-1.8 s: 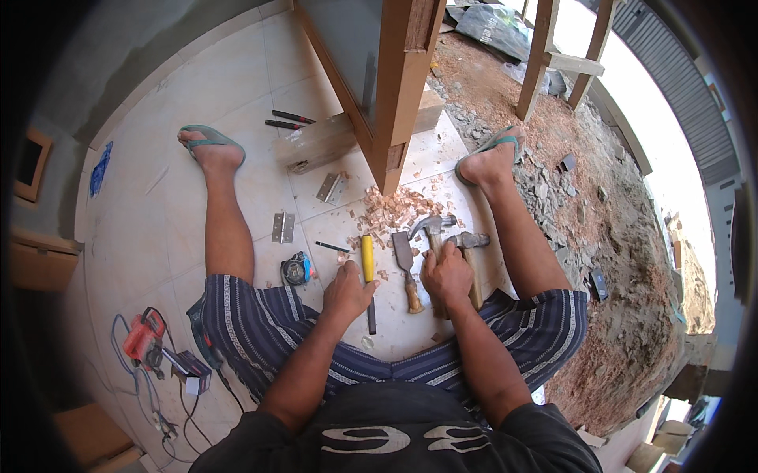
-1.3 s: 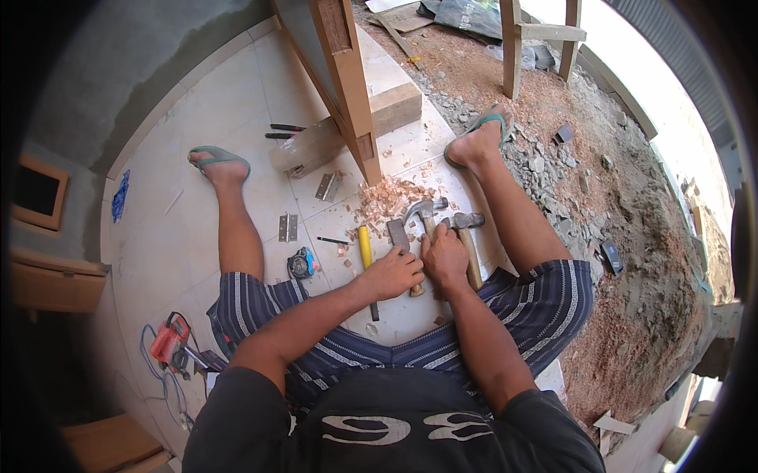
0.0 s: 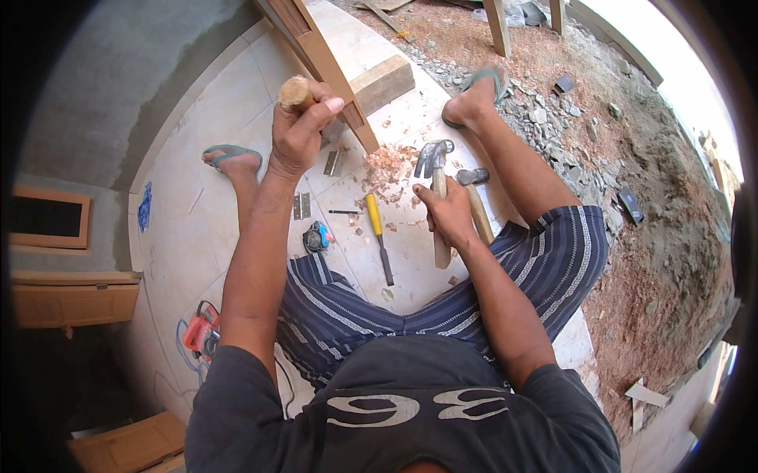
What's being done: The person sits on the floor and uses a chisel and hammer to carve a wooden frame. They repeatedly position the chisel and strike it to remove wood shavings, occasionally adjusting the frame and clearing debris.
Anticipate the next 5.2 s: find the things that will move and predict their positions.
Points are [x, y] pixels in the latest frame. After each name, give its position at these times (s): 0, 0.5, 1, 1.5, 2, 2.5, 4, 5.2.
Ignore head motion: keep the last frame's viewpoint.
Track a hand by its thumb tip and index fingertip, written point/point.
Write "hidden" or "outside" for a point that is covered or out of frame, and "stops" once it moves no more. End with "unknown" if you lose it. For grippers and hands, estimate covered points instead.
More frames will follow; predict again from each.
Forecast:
wide chisel with wooden handle: [297, 97] [402, 187] [382, 169] [378, 155] [376, 151] stops
claw hammer with wooden handle: [439, 189] [450, 197] [430, 201] [449, 203] [427, 238] [416, 235] [407, 227] [421, 216]
left hand: [336, 100]/[328, 114] [410, 194]/[425, 185] [382, 157]/[377, 153] [377, 140]/[372, 137] [375, 135]/[372, 136] stops
right hand: [418, 187]/[427, 191] [427, 191]/[419, 194] [403, 211]/[411, 203] [435, 196]/[439, 197] [417, 226]/[418, 228] [410, 215]/[407, 220] [402, 228]/[395, 223] [412, 218]/[409, 209]

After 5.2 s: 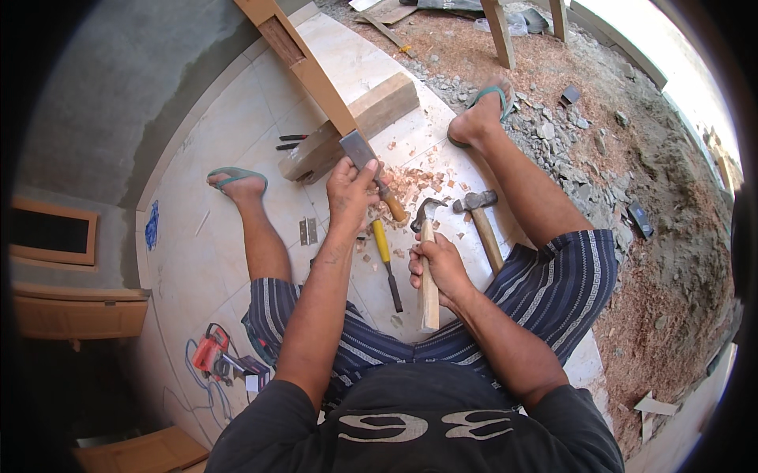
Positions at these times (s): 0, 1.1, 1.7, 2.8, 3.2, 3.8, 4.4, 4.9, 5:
wide chisel with wooden handle: [375, 179] [382, 178] [380, 176] [399, 217] [366, 200] [302, 169] [334, 122] [359, 103] [373, 98]
claw hammer with wooden handle: [428, 245] [443, 245] [429, 253] [453, 249] [436, 246] [496, 225] [485, 219] [450, 152] [417, 143]
left hand: [374, 161]/[372, 161] [374, 157]/[373, 156] [371, 153]/[372, 153] [380, 202]/[390, 200] [406, 252]/[418, 233] [336, 172]/[333, 172] [347, 132]/[356, 125] [355, 126]/[352, 111] [361, 128]/[360, 111]
right hand: [418, 247]/[415, 237] [417, 242]/[428, 251] [407, 250]/[409, 259] [420, 243]/[417, 226] [427, 264]/[425, 256] [464, 216]/[462, 205] [452, 225]/[462, 219] [403, 169]/[430, 91] [393, 170]/[404, 112]

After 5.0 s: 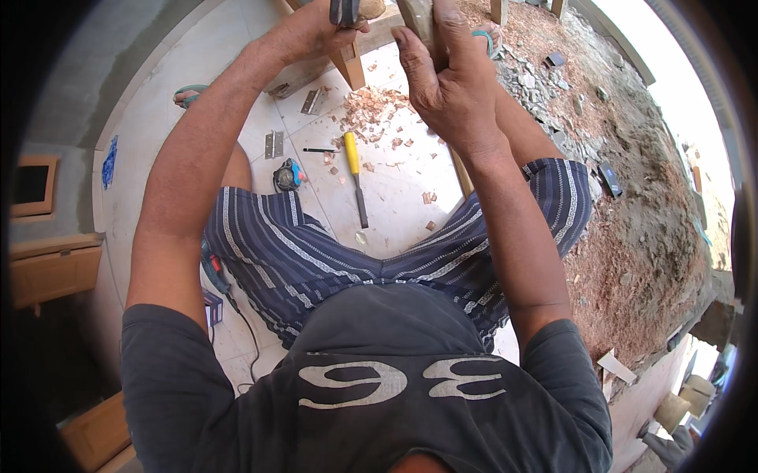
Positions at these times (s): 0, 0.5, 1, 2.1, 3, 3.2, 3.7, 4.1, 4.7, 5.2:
wide chisel with wooden handle: [368, 9] [347, 24] [343, 18] [340, 25] [336, 28] [335, 31] [332, 37] stops
claw hammer with wooden handle: [423, 24] [389, 34] [439, 48] [437, 48] [428, 58] [425, 66] [389, 44] [412, 42] [429, 59] [383, 56]
left hand: [352, 34]/[353, 21] [349, 42]/[353, 30] [346, 36]/[349, 23] [351, 42]/[348, 37] [351, 46]/[350, 40] [353, 52]/[358, 37] [348, 46]/[346, 37] stops
right hand: [396, 43]/outside [385, 58]/[402, 24] [422, 71]/[441, 43] [419, 53]/[443, 18] [407, 78]/[430, 48] [400, 84]/[424, 47] [385, 77]/[398, 45] [403, 69]/[418, 38] [410, 81]/[432, 47] [381, 79]/[395, 41]

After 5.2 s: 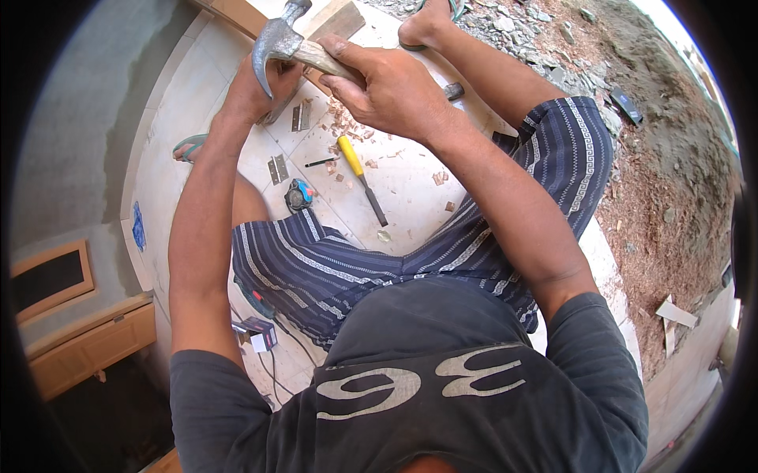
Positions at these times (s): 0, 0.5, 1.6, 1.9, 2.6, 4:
wide chisel with wooden handle: [280, 54] [286, 56] [284, 56] [291, 61] [288, 58] [402, 157]
claw hammer with wooden handle: [321, 58] [390, 38] [373, 45] [343, 58] [333, 52] [423, 122]
left hand: [298, 61]/[296, 53] [304, 63]/[300, 54] [304, 63]/[299, 58] [303, 66]/[300, 55] [303, 62]/[299, 48] [295, 153]/[277, 155]
right hand: [329, 82]/[327, 38] [376, 67]/[388, 29] [362, 74]/[370, 31] [342, 88]/[346, 41] [345, 82]/[346, 43] [421, 129]/[432, 120]

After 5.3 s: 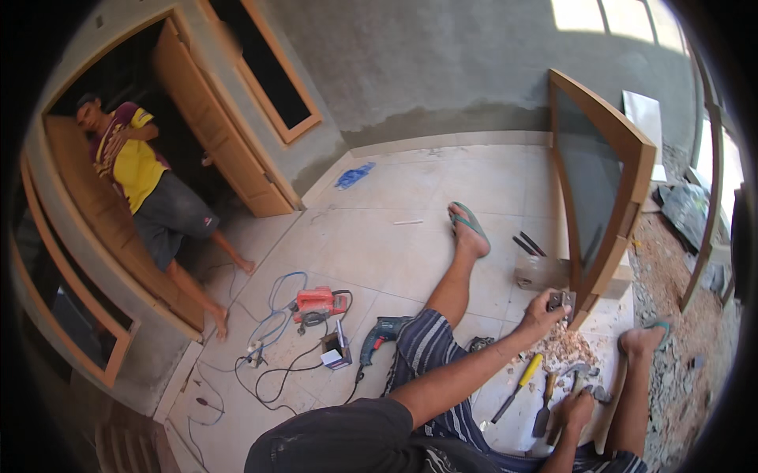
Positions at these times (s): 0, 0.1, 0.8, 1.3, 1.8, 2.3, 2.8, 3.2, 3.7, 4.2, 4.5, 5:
wide chisel with wooden handle: [546, 404] [546, 404] [546, 404] [546, 404] [546, 404] [546, 404] [546, 404] [546, 404] [546, 404] [546, 404] [541, 405] [564, 322]
claw hammer with wooden handle: [576, 389] [571, 386] [570, 386] [571, 388] [571, 386] [571, 386] [571, 386] [577, 395] [579, 404] [574, 392] [573, 389] [571, 386]
metal butt hinge: [559, 302] [554, 296] [580, 299] [581, 301] [580, 301] [579, 300] [494, 316] [495, 324] [492, 322] [492, 316] stops
left hand: [566, 310]/[564, 299] [557, 302]/[555, 292] [576, 298]/[572, 290] [577, 301]/[568, 299] [578, 302]/[568, 299] [578, 301]/[569, 299] [496, 314]/[494, 310] [496, 326]/[492, 322] [489, 321]/[483, 311] [546, 373]/[532, 374] [553, 393]/[540, 382] [559, 300]/[565, 300]

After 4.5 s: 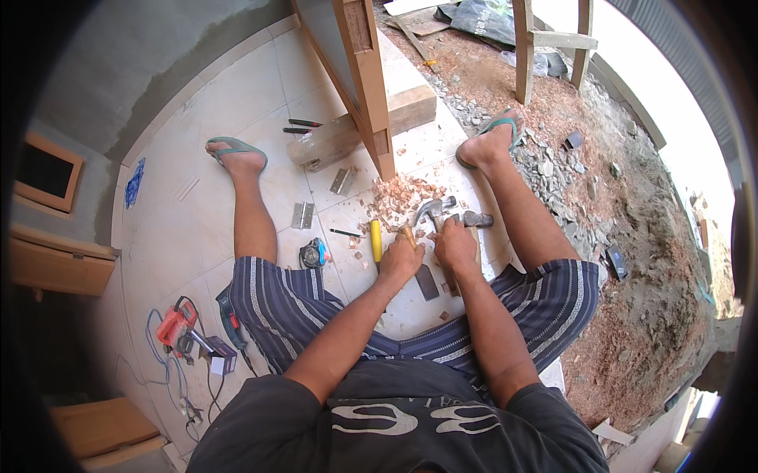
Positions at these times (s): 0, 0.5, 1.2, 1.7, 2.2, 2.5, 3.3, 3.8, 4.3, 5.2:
wide chisel with wooden handle: [418, 261] [350, 182] [345, 147] [367, 108] [395, 118] [406, 124] hidden hidden hidden hidden
claw hammer with wooden handle: [441, 227] [437, 225] [437, 224] [435, 229] [454, 208] [505, 201] [440, 176] [463, 179] [460, 175] [476, 184]
left hand: [422, 243]/[402, 240] [335, 161]/[343, 156] [352, 120]/[353, 129] [387, 106]/[367, 127] [416, 145]/[403, 139] [408, 145]/[414, 133] [411, 150]/[401, 136] [404, 144]/[394, 130] [405, 141]/[398, 126] [406, 148]/[401, 138]
right hand: [438, 236]/[447, 228] [433, 234]/[441, 227] [434, 234]/[441, 227] [434, 228]/[443, 226] [450, 216]/[448, 209] [498, 213]/[496, 188] [432, 180]/[454, 129] [430, 163]/[443, 131] [426, 151]/[431, 123] [456, 187]/[473, 144]

